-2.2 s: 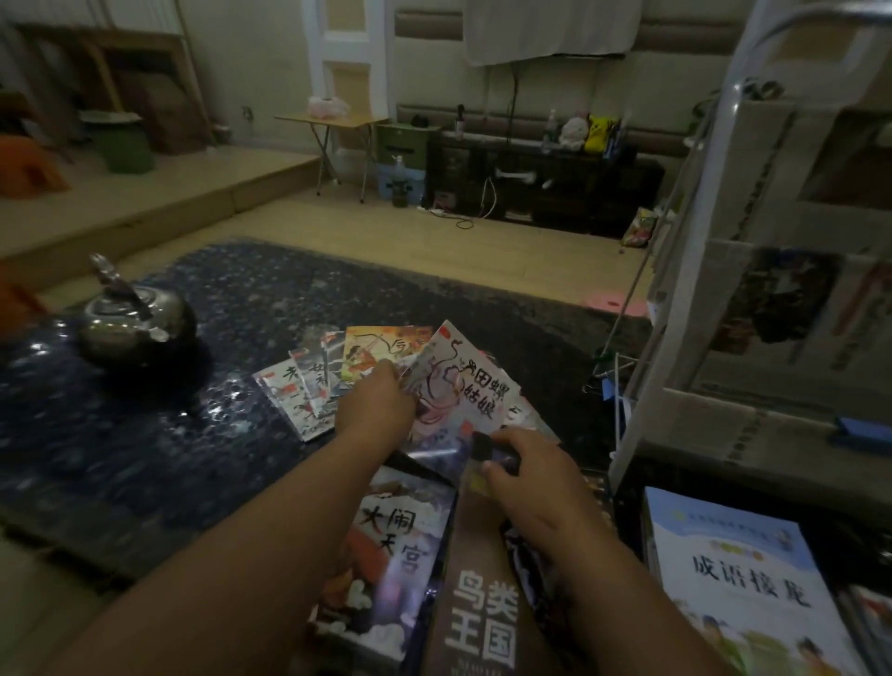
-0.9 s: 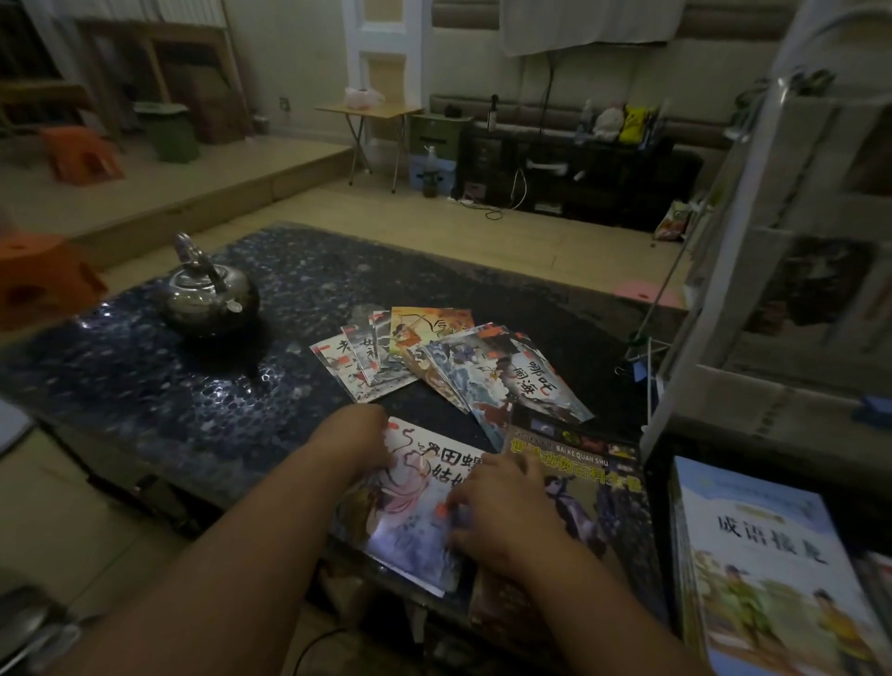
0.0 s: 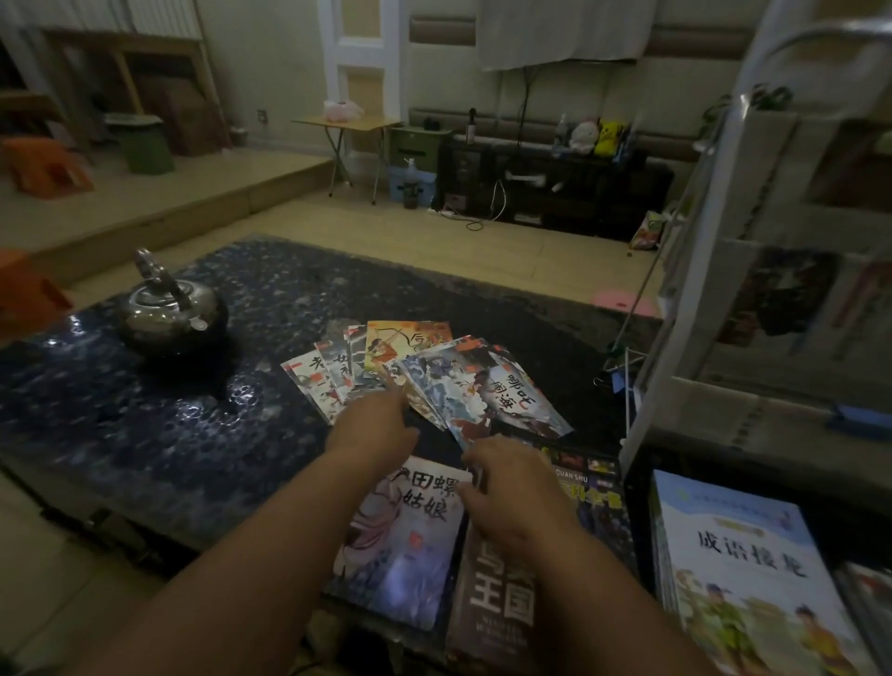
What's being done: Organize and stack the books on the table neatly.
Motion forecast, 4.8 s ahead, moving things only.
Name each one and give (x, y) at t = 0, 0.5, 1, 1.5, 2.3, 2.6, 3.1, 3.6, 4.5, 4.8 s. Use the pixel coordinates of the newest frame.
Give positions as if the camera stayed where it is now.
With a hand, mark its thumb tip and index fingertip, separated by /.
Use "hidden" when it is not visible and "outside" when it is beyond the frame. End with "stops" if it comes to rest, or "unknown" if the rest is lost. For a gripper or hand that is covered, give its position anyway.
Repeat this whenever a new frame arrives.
grey picture book 哪吒闹海: (491, 394) (494, 387) (484, 386) (419, 392) (382, 514) (379, 529) (378, 530) (396, 537) stops
grey and orange picture book 沉香救母: (422, 376) (422, 376) (422, 376) (422, 376) (422, 376) (422, 376) (422, 376) (422, 376) (471, 375) (464, 378)
left hand: (415, 425)/(404, 408) (473, 402)/(448, 366) (440, 379)/(442, 369) (363, 402)/(364, 384) (339, 517)/(333, 485) (365, 492)/(332, 470) (358, 501)/(339, 465) (392, 439)/(376, 420) (446, 416)/(439, 417) (433, 400)/(434, 404)
right hand: (453, 473)/(456, 445) (514, 446)/(512, 429) (513, 441)/(510, 422) (465, 450)/(468, 417) (423, 535)/(438, 513) (418, 549)/(427, 520) (409, 552)/(423, 508) (443, 479)/(449, 460) (495, 442)/(494, 419) (467, 439)/(476, 388)

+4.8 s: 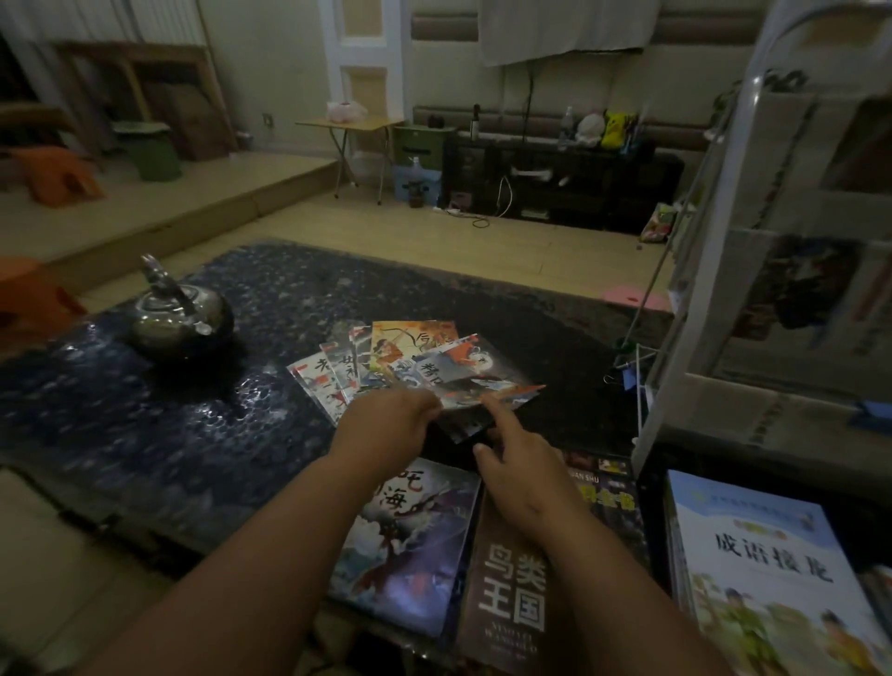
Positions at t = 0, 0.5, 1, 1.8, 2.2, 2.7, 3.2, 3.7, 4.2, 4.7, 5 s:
grey and orange picture book 沉香救母: (467, 379) (476, 423) (393, 504) (383, 539) (388, 538) (408, 546) stops
blue-grey wave picture book 精卫填海: hidden (444, 389) (444, 389) (444, 389) (444, 389) (444, 389) (489, 381) (484, 378) (516, 422) (485, 445) (430, 477)
left hand: (438, 401)/(440, 404) (412, 408)/(421, 412) (358, 435)/(350, 435) (346, 483)/(329, 466) (359, 470)/(338, 459) (427, 426)/(440, 402) (477, 439)/(464, 389) (455, 409)/(450, 419) (474, 425)/(472, 430) (405, 381)/(410, 388) (406, 419)/(397, 400)
right hand: (474, 440)/(482, 388) (508, 438)/(502, 437) (445, 506)/(439, 458) (419, 540)/(430, 485) (430, 505)/(436, 493) (481, 457)/(489, 429) (509, 440)/(516, 418) (506, 434)/(515, 400) (523, 412)/(508, 417) (533, 443)/(511, 418) (498, 471)/(476, 455)

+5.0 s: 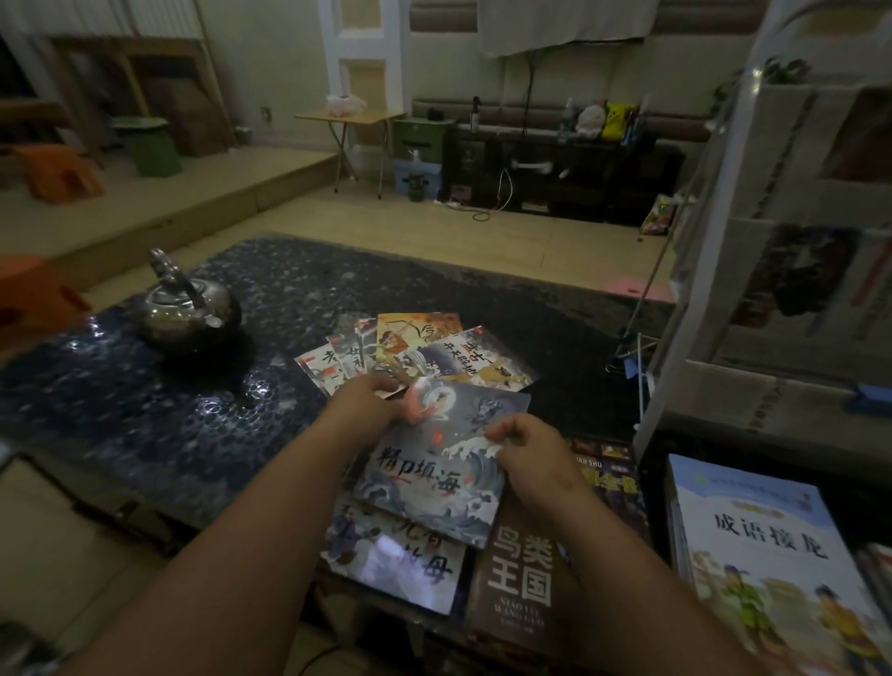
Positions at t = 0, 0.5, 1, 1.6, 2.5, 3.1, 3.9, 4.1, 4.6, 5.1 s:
blue-grey wave picture book 精卫填海: (442, 459) (401, 498) (399, 511) (403, 517) (418, 527) stops
picture book with giant 盘古开天辟地: (471, 361) (471, 361) (471, 361) (471, 361) (471, 361) (503, 361) (507, 358) (516, 397) (513, 422) (424, 481)
left hand: (414, 407)/(404, 389) (373, 424)/(355, 426) (368, 445)/(356, 448) (374, 462)/(356, 451) (434, 422)/(418, 397) (494, 409)/(478, 364) (471, 378)/(458, 379) (483, 406)/(482, 399) (438, 400)/(448, 392) (380, 438)/(376, 433)
right hand: (504, 456)/(483, 440) (452, 489)/(450, 458) (451, 505)/(451, 463) (437, 517)/(450, 479) (476, 460)/(476, 448) (525, 428)/(524, 414) (520, 396)/(545, 353) (543, 372)/(532, 369) (560, 423)/(541, 400) (488, 459)/(488, 437)

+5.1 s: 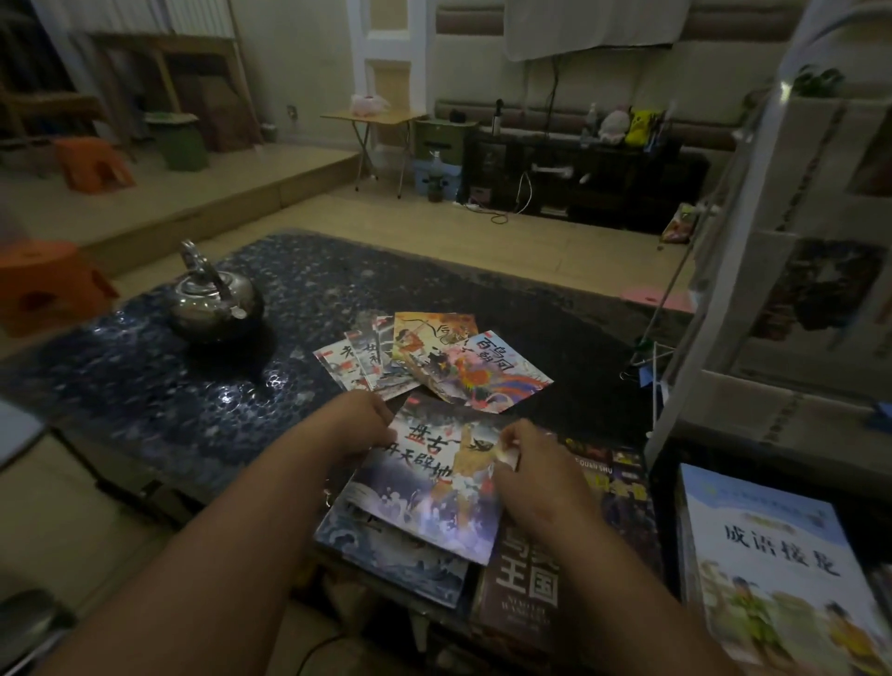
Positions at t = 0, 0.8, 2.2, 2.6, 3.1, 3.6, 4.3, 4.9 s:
picture book with giant 盘古开天辟地: (438, 475) (404, 509) (419, 530) (419, 530) (419, 530) (419, 530) (419, 530) hidden
colourful phoenix picture book 百鸟朝凤: (486, 371) (486, 371) (486, 371) (498, 373) (492, 364) (532, 394) (462, 457) (407, 497)
left hand: (394, 433)/(390, 427) (364, 462)/(355, 445) (501, 413)/(486, 370) (503, 417)/(488, 378) (484, 388)/(479, 389) (485, 404)/(499, 399) (404, 415)/(411, 421) (366, 459)/(354, 447)
right hand: (499, 458)/(500, 437) (452, 507)/(459, 463) (532, 438)/(533, 423) (539, 434)/(538, 419) (538, 431)/(538, 420) (543, 402)/(570, 366) (518, 458)/(509, 446) (479, 470)/(476, 446)

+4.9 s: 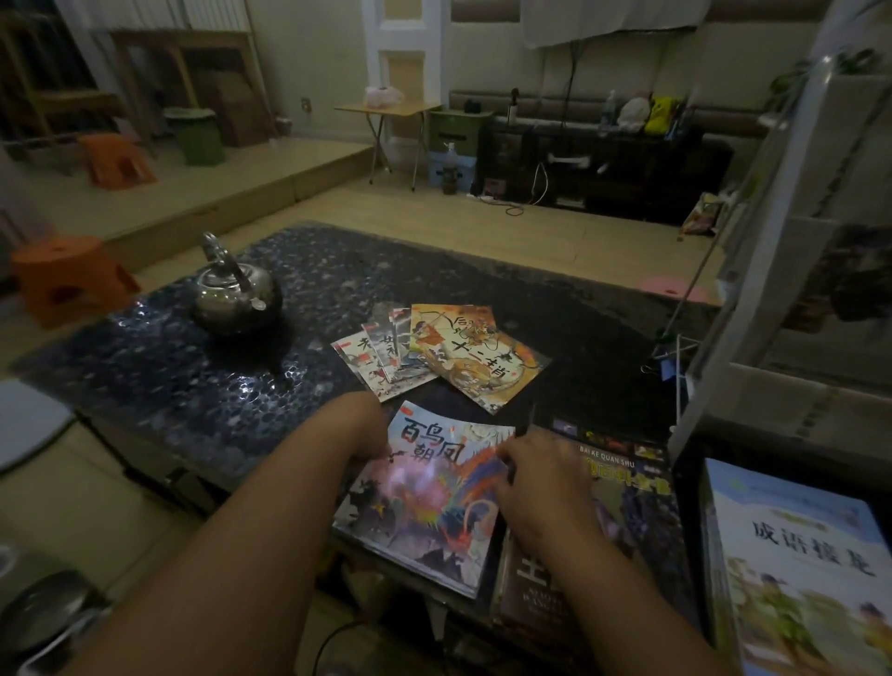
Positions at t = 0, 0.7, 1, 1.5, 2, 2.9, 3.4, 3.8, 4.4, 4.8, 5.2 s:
colourful phoenix picture book 百鸟朝凤: (426, 488) (428, 500) (431, 500) (443, 512) (443, 512) (443, 512) (443, 512) (443, 512) (443, 512) (443, 512) hidden
yellow zodiac picture book 十二生肖: (479, 358) (479, 358) (479, 358) (479, 358) (507, 355) (528, 363) (517, 365) (508, 373) (476, 387) (432, 470) (422, 495)
left hand: (385, 450)/(372, 437) (387, 446)/(378, 437) (396, 434)/(385, 432) (490, 397)/(471, 367) (509, 406)/(490, 365) (501, 397)/(506, 390) (507, 408)/(504, 407) (443, 353)/(446, 346) (417, 379)/(435, 369) (400, 418)/(376, 416) (395, 438)/(371, 437)
right hand: (499, 462)/(495, 438) (474, 484)/(479, 471) (487, 473)/(488, 460) (539, 437)/(536, 429) (556, 421)/(555, 411) (529, 408)/(526, 387) (535, 385)/(522, 384) (546, 415)/(536, 395) (532, 408)/(532, 386) (497, 471)/(483, 444) (477, 475)/(473, 446)

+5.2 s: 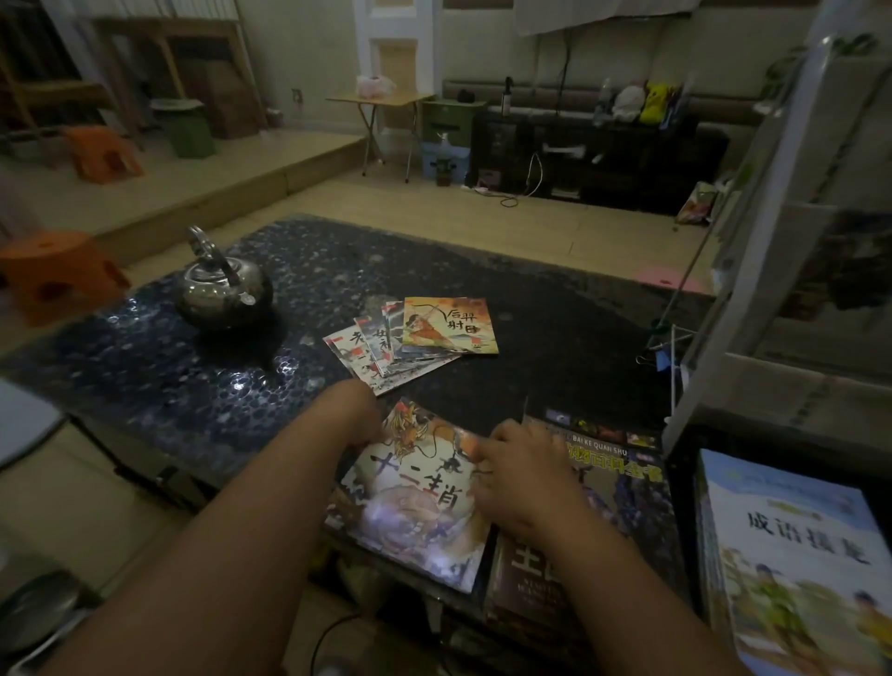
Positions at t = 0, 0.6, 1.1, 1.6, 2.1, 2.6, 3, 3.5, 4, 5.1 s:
yellow zodiac picture book 十二生肖: (415, 491) (419, 494) (419, 496) (429, 509) (429, 509) (429, 509) (429, 509) (429, 509) hidden hidden
orange archer picture book 后羿射日: (447, 325) (447, 325) (447, 325) (447, 325) (440, 329) (474, 355) (514, 395) (441, 447) (417, 492) (436, 503)
left hand: (388, 433)/(364, 432) (383, 443)/(368, 429) (392, 422)/(381, 411) (459, 369)/(450, 338) (457, 365)/(442, 332) (456, 384)/(472, 369) (469, 397)/(470, 389) (378, 405)/(390, 391) (369, 418)/(375, 423) (446, 392)/(427, 351)
right hand: (471, 469)/(467, 440) (467, 484)/(470, 444) (473, 461)/(470, 442) (496, 425)/(494, 413) (507, 399)/(510, 380) (519, 384)/(524, 365) (549, 415)/(545, 383) (494, 450)/(487, 410) (459, 473)/(459, 426) (482, 428)/(488, 400)

